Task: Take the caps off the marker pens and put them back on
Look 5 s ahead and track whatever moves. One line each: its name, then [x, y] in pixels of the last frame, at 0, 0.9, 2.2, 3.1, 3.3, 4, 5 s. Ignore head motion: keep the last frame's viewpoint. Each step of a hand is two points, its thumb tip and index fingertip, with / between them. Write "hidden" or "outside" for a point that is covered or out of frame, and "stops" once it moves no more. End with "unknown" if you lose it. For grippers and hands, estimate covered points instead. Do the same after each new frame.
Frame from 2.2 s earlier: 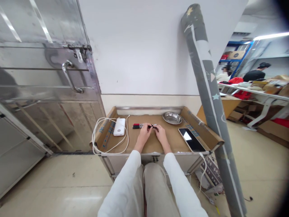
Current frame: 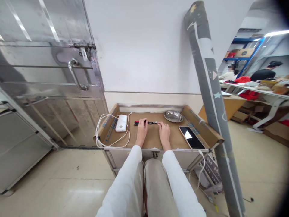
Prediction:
black marker pen: [137, 125] [137, 125] [137, 125] [140, 126] [140, 125] [149, 124] [150, 125]
left hand: [147, 122]/[147, 120] [150, 125]/[151, 126] [151, 128]/[151, 129] [142, 128]/[140, 124] [140, 128]/[140, 125] [146, 126]/[147, 125] [145, 124]/[146, 121]
right hand: [160, 124]/[158, 124] [157, 126]/[156, 126] [158, 124]/[158, 127] [154, 126]/[152, 128] [152, 127]/[151, 131] [155, 127]/[152, 121] [154, 128]/[151, 125]

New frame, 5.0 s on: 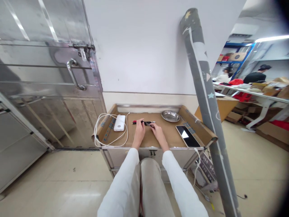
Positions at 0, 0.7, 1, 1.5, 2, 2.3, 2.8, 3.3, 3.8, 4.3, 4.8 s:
left hand: [143, 123]/[144, 120] [141, 123]/[142, 121] [148, 127]/[149, 126] [146, 128]/[149, 128] [147, 128]/[149, 128] [147, 128]/[149, 128] [147, 128]/[150, 128] [148, 128]/[149, 128] [148, 126]/[148, 128] [140, 126]/[141, 122] [139, 126]/[139, 125]
right hand: [152, 128]/[149, 124] [153, 126]/[151, 125] [155, 125]/[153, 124] [153, 126]/[150, 126] [153, 128]/[151, 127] [153, 128]/[152, 128] [155, 128]/[153, 127] [159, 128]/[156, 127] [158, 128]/[156, 125] [159, 128]/[156, 128] [154, 130]/[150, 129]

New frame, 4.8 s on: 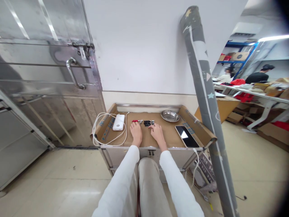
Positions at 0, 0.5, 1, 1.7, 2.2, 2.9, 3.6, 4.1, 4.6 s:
black marker pen: [137, 123] [147, 124] [149, 124] [149, 124] [149, 124] [149, 124] [151, 124] [149, 126] [148, 127]
left hand: [138, 126]/[138, 124] [149, 126]/[150, 125] [147, 124]/[146, 120] [146, 123]/[146, 121] [145, 123]/[147, 121] [145, 122]/[146, 121] [147, 125]/[149, 124] [148, 128]/[149, 127] [142, 127]/[145, 127]
right hand: [153, 129]/[149, 128] [153, 127]/[150, 123] [151, 127]/[148, 124] [152, 126]/[150, 125] [152, 127]/[150, 126] [152, 126]/[150, 126] [158, 123]/[157, 123] [151, 126]/[149, 126] [151, 128]/[149, 126]

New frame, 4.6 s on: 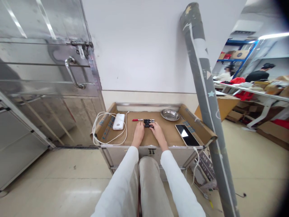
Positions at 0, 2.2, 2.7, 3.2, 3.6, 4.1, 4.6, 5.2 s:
red marker pen: [138, 120] [138, 120] [137, 120] [143, 123] [146, 123] [143, 120] [150, 125] [148, 125]
right hand: [151, 127]/[149, 125] [151, 126]/[146, 125] [141, 121]/[139, 120] [146, 124]/[146, 124] [150, 126]/[149, 126] [153, 124]/[151, 123] [154, 123]/[154, 122] [152, 128]/[152, 128]

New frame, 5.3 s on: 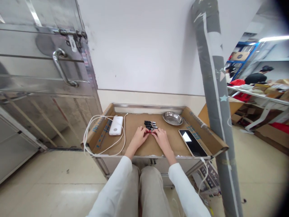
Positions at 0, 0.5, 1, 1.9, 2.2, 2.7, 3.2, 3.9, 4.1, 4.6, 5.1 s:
left hand: [148, 134]/[149, 133] [146, 132]/[147, 133] [144, 132]/[146, 131] [139, 127]/[140, 128] [140, 127]/[140, 127] [136, 127]/[136, 125] [135, 127]/[137, 125] [139, 129]/[143, 128] [139, 128]/[142, 128] [139, 129]/[142, 128] [142, 123]/[145, 121]
right hand: [153, 133]/[152, 133] [154, 132]/[152, 131] [157, 132]/[154, 133] [155, 132]/[152, 132] [155, 132]/[152, 132] [156, 131]/[153, 131] [156, 132]/[153, 132] [155, 132]/[152, 132] [153, 133]/[152, 132] [153, 134]/[151, 134] [154, 126]/[153, 125]

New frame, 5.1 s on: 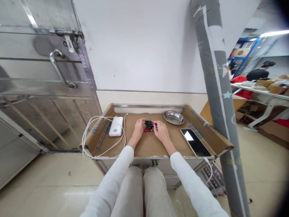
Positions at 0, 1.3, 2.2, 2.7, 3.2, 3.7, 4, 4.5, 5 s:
red marker pen: [150, 131] [152, 128] [152, 129] [151, 127] [138, 123] stops
left hand: [142, 123]/[146, 120] [151, 125]/[148, 124] [154, 131]/[153, 130] [152, 127]/[151, 126] [140, 124]/[140, 124] [143, 131]/[146, 128] [148, 135]/[150, 134] [148, 131]/[149, 131] [149, 131]/[151, 131]
right hand: [155, 126]/[153, 125] [153, 128]/[151, 126] [159, 126]/[157, 125] [157, 127]/[155, 124] [157, 131]/[151, 127] [153, 132]/[151, 130] [153, 132]/[152, 131] stops

